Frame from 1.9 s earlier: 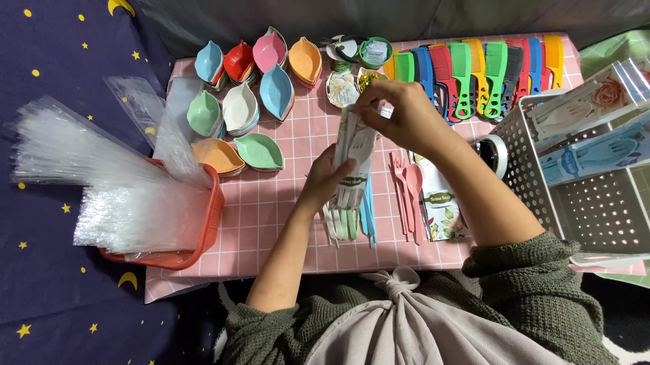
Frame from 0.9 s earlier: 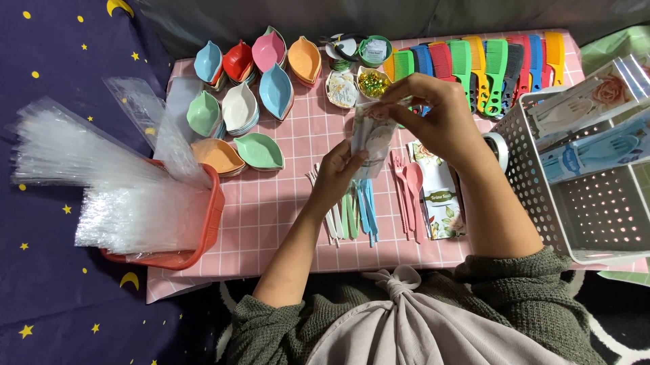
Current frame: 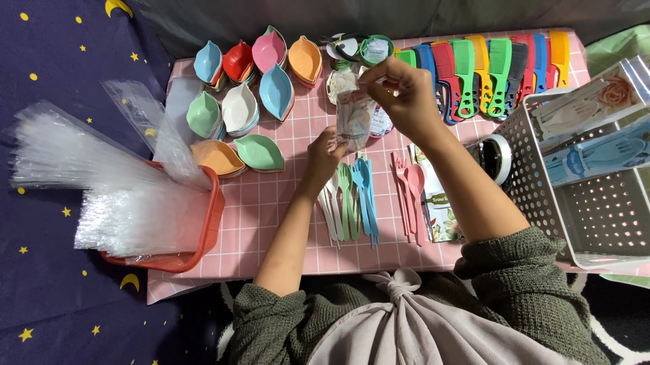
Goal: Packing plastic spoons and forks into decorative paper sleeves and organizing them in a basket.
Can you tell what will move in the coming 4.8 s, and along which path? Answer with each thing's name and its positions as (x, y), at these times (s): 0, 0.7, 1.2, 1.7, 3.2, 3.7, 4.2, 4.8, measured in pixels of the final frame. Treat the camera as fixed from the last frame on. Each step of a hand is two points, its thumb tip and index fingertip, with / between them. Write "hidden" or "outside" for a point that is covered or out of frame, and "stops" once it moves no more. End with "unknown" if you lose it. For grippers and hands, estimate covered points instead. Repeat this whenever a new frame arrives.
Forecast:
clear packet of white cutlery with floral card: (352, 115) (355, 115) (353, 113) (350, 111) (302, 89) (313, 100) (326, 103) (343, 109)
left hand: (346, 145)/(343, 129) (350, 136)/(339, 115) (347, 106)/(344, 94) (339, 100)/(342, 92) (257, 75)/(250, 71) (255, 90)/(256, 91) (295, 84)/(297, 84) (324, 90)/(330, 84)
right hand: (363, 85)/(363, 84) (369, 88)/(365, 84) (349, 104)/(352, 79) (367, 85)/(366, 84) (373, 134)/(366, 124) (375, 133)/(372, 131) (372, 107)/(379, 85) (361, 76)/(372, 72)

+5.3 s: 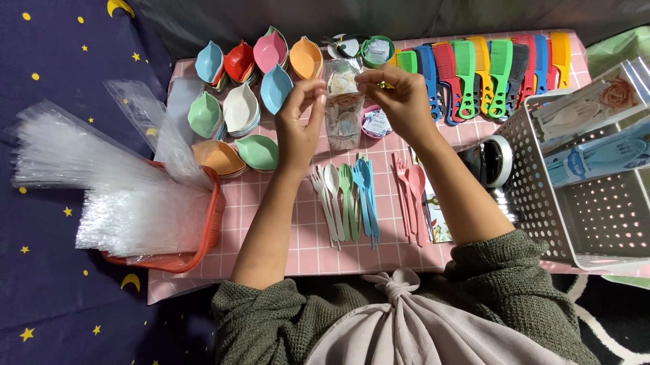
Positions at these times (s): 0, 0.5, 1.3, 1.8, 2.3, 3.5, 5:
clear packet of white cutlery with floral card: (343, 109) (346, 120) (344, 108) (341, 99) (329, 113) (335, 117) (335, 118)
left hand: (320, 98)/(325, 86) (329, 105)/(337, 97) (354, 118)/(338, 112) (334, 109)/(329, 107) (319, 111)/(317, 104) (321, 116)/(315, 111) (322, 116)/(317, 112)
right hand: (361, 88)/(357, 80) (361, 103)/(360, 98) (351, 96)/(357, 102) (352, 94)/(358, 103) (426, 142)/(428, 144) (474, 212)/(510, 200) (493, 209)/(493, 209)

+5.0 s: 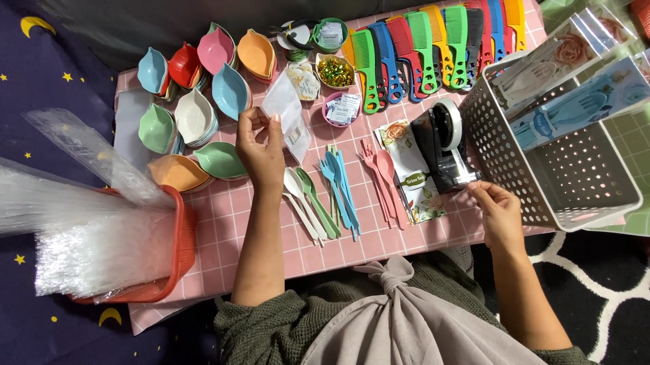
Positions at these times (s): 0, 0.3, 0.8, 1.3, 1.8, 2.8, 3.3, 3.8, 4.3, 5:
clear packet of white cutlery with floral card: (287, 118) (288, 117) (284, 119) (287, 122) (285, 123) (316, 120) (362, 120) (392, 161) (613, 132) (570, 109)
left hand: (274, 117)/(267, 114) (273, 117)/(266, 114) (271, 120)/(264, 116) (272, 122)/(266, 119) (272, 125)/(266, 121) (320, 134)/(312, 128) (301, 151)/(289, 140) (318, 169)/(319, 170) (241, 232)/(254, 226) (241, 242)/(253, 234)
right hand: (463, 185)/(463, 185) (455, 194)/(456, 195) (347, 148)/(352, 147) (286, 113)/(290, 111) (281, 113)/(287, 111) (306, 98)/(325, 107) (425, 84)/(425, 87) (457, 131)/(456, 136) outside (610, 78)/(614, 82)

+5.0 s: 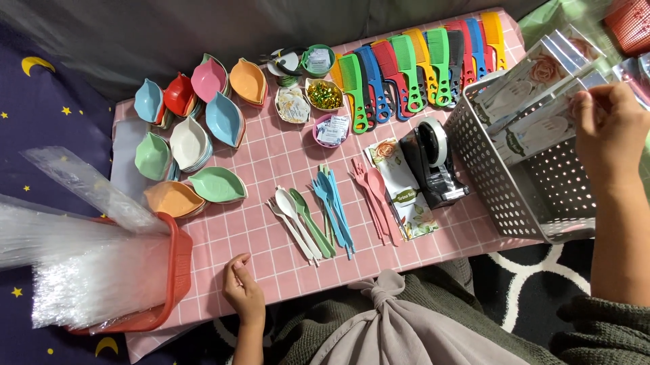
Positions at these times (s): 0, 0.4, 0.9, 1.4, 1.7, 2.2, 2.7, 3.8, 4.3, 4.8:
floral paper card with orange rose: (400, 189) (400, 189) (400, 189) (400, 189) (400, 189) (393, 192) (356, 195) (335, 205) (364, 176) (362, 177)
left hand: (235, 265)/(247, 257) (233, 265)/(246, 257) (233, 264)/(245, 258) (234, 264)/(244, 259) (235, 264)/(244, 259) (238, 264)/(249, 260) (310, 239)/(314, 228) (336, 202)/(333, 204) (304, 198)/(308, 189) (232, 209)/(237, 204)
right hand: (582, 93)/(587, 97) (583, 114)/(597, 102) (409, 206)/(412, 193) (409, 229)/(425, 225) (411, 234)/(430, 220) (416, 232)/(436, 220) (398, 235)/(404, 231) (360, 203)/(364, 210) (382, 173)/(384, 182) (382, 169)/(382, 178)

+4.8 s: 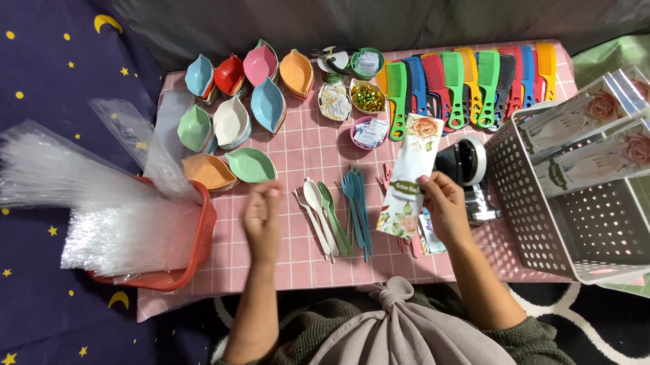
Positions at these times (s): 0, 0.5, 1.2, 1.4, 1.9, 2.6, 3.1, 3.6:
floral paper card with orange rose: (409, 177) (396, 191) (408, 184) (410, 180) (439, 141) (478, 100) (414, 99) (401, 112)
empty clear plastic sleeve: hidden (139, 143) (163, 159) (193, 171) (319, 202) (339, 207) (350, 214) (350, 212)
left hand: (272, 187)/(277, 183) (131, 155)/(112, 139) (132, 147)/(136, 147) (168, 162)/(168, 163) (321, 177)/(326, 177) (350, 196)/(354, 194) (373, 209)/(375, 203) (368, 206)/(373, 199)
right hand: (420, 176)/(419, 185) (407, 192)/(409, 203) (419, 191)/(419, 200) (420, 187)/(420, 197) (449, 159)/(444, 166) (488, 124)/(483, 136) (430, 128)/(429, 136) (417, 132)/(415, 141)

